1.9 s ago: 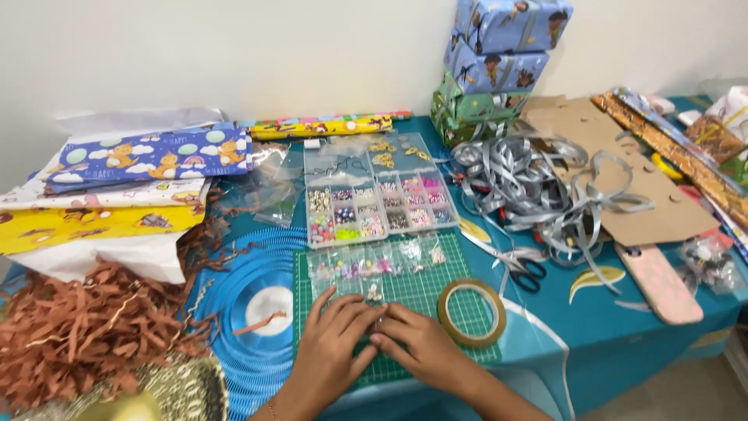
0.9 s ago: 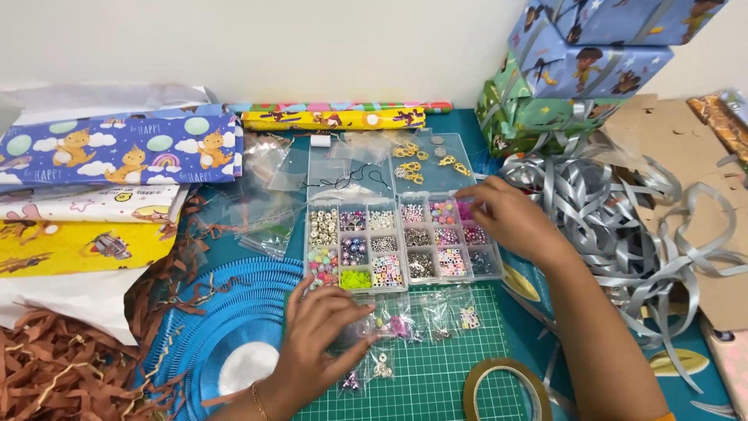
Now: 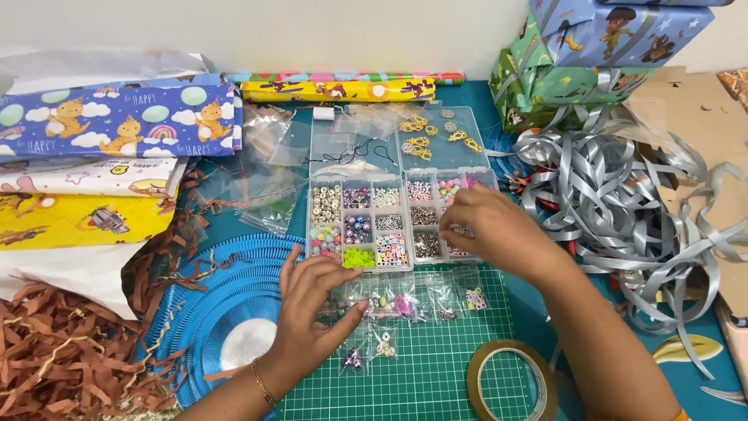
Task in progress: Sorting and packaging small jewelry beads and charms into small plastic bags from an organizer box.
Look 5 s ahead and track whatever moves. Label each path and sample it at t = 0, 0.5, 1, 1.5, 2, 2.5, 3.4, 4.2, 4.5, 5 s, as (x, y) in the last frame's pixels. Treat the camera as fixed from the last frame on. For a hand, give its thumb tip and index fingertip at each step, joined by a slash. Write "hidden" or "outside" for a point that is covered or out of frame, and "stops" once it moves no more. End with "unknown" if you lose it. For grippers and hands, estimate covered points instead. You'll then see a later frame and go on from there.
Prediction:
small clear zip bag with a few beads: (354, 290) (326, 275) (306, 270) (318, 271) (322, 269) (308, 266) (284, 249) (298, 241) (304, 244) (310, 246)
left hand: (367, 305)/(358, 275) (339, 289)/(326, 260) (320, 280)/(303, 252) (334, 286)/(319, 258) (335, 286)/(319, 254) (326, 278)/(303, 245) (298, 255)/(281, 229) (308, 252)/(295, 222) (315, 254)/(300, 224) (323, 263)/(308, 227)
right hand: (442, 240)/(441, 234) (429, 247)/(431, 240) (418, 360)/(394, 350) (396, 363)/(365, 354) (381, 381)/(354, 370) (468, 244)/(471, 252) (379, 229)/(368, 228) (418, 208)/(402, 215) (384, 195)/(369, 189) (369, 191)/(359, 190)

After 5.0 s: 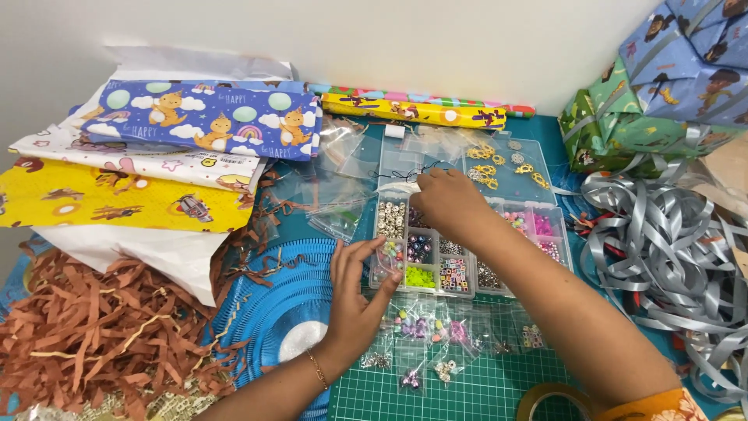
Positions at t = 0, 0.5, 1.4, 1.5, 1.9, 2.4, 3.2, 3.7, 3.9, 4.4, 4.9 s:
small clear zip bag with a few beads: (385, 258) (386, 267) (405, 327) (415, 336) (456, 408) (467, 387) (447, 372) (465, 399) (462, 388) (459, 378) (459, 378)
left hand: (397, 277)/(384, 239) (398, 281)/(386, 248) (426, 318)/(416, 283) (435, 331)/(428, 299) (447, 374)/(449, 345) (417, 370)/(421, 342) (404, 392)/(407, 347) (412, 397)/(401, 349) (429, 365)/(400, 344) (436, 357)/(408, 352) (424, 356)/(413, 348)
right hand: (433, 211)/(422, 208) (434, 225)/(433, 216) (417, 318)/(418, 308) (430, 317)/(428, 314) (473, 385)/(481, 388) (469, 373)/(467, 344) (446, 347)/(443, 349) (464, 373)/(461, 365) (455, 360)/(454, 342) (479, 214)/(479, 207) (445, 151)/(443, 158)

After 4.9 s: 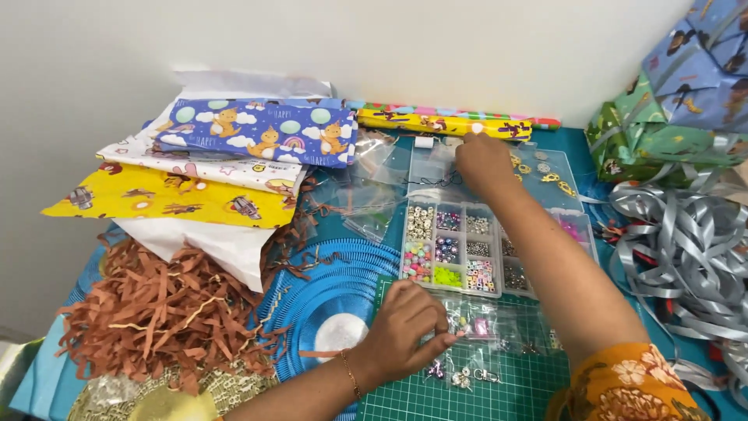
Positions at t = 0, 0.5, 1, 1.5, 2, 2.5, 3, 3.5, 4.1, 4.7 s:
small clear zip bag: (467, 137) (470, 252) (447, 308) (459, 309) (459, 309) (460, 310) (463, 315) (457, 307) (451, 319) (462, 320)
left hand: (453, 338)/(443, 335) (443, 316)/(452, 292) (452, 321)/(437, 276) (462, 326)/(452, 321) (467, 341)/(456, 328) (456, 326)/(450, 328) (461, 331)/(452, 337) (453, 321)/(447, 323) (449, 331)/(441, 336) (470, 328)/(468, 310)
right hand: (473, 160)/(470, 166) (484, 261)/(472, 258) (462, 333)/(458, 326) (471, 323)/(461, 316) (465, 338)/(469, 328) (460, 329)/(467, 324) (463, 337)/(472, 333) (459, 327)/(461, 320) (450, 335)/(456, 335) (465, 327)/(471, 338)

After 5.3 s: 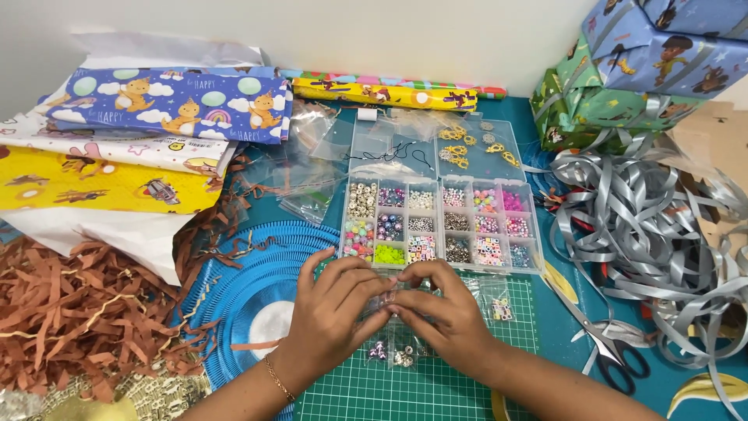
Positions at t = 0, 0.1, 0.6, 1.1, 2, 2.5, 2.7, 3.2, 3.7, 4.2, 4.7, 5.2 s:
small clear zip bag: (385, 296) (384, 297) (391, 294) (382, 290) (371, 279) (368, 282) (370, 282) (369, 279) (365, 276) (364, 270) (358, 264) (354, 260)
left hand: (395, 303)/(387, 287) (394, 305)/(390, 285) (407, 327)/(396, 276) (385, 298)/(382, 278) (389, 295)/(381, 261) (383, 296)/(376, 261) (385, 297)/(379, 266) (384, 291)/(378, 260) (380, 287)/(374, 257) (379, 282)/(372, 253) (376, 276)/(366, 247) (373, 273)/(358, 242)
right hand: (396, 309)/(388, 295) (398, 310)/(392, 294) (409, 306)/(381, 292) (391, 307)/(383, 297) (453, 207)/(414, 195) (435, 199)/(423, 205) (424, 202)/(419, 208) (419, 200)/(422, 204) (418, 198)/(416, 202) (428, 194)/(419, 192) (396, 230)/(386, 230) (379, 249)/(368, 240)

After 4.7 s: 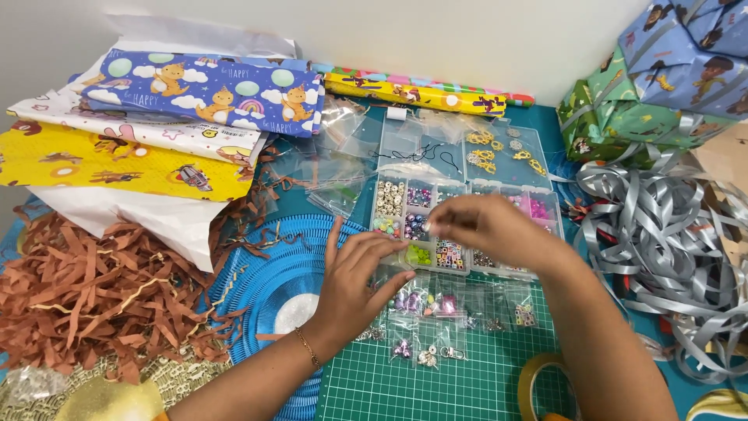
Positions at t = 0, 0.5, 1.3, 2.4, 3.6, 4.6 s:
right hand: (435, 229)/(423, 229) (420, 247)/(409, 238) (447, 204)/(442, 200) (445, 200)/(444, 200) (446, 208)/(447, 197) (448, 201)/(446, 206)

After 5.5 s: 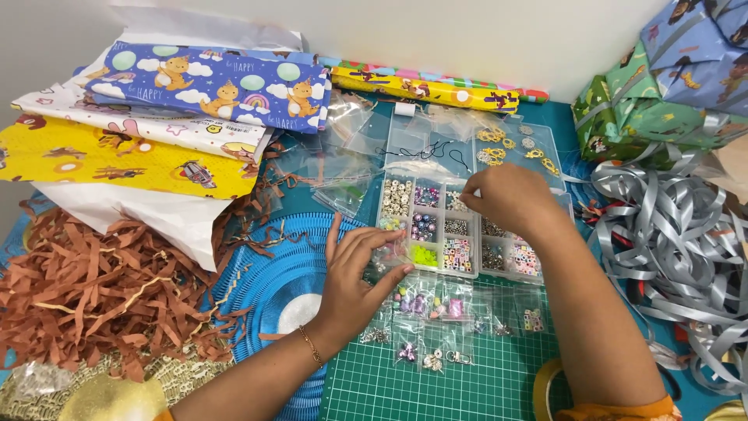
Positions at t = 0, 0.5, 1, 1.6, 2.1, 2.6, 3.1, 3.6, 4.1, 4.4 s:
right hand: (468, 197)/(468, 198) (460, 200)/(457, 192) (451, 203)/(453, 200) (437, 220)/(431, 221) (429, 225)/(420, 224) (448, 201)/(446, 197) (447, 197)/(450, 197) (424, 245)/(415, 237) (465, 205)/(468, 204) (465, 203)/(468, 201)

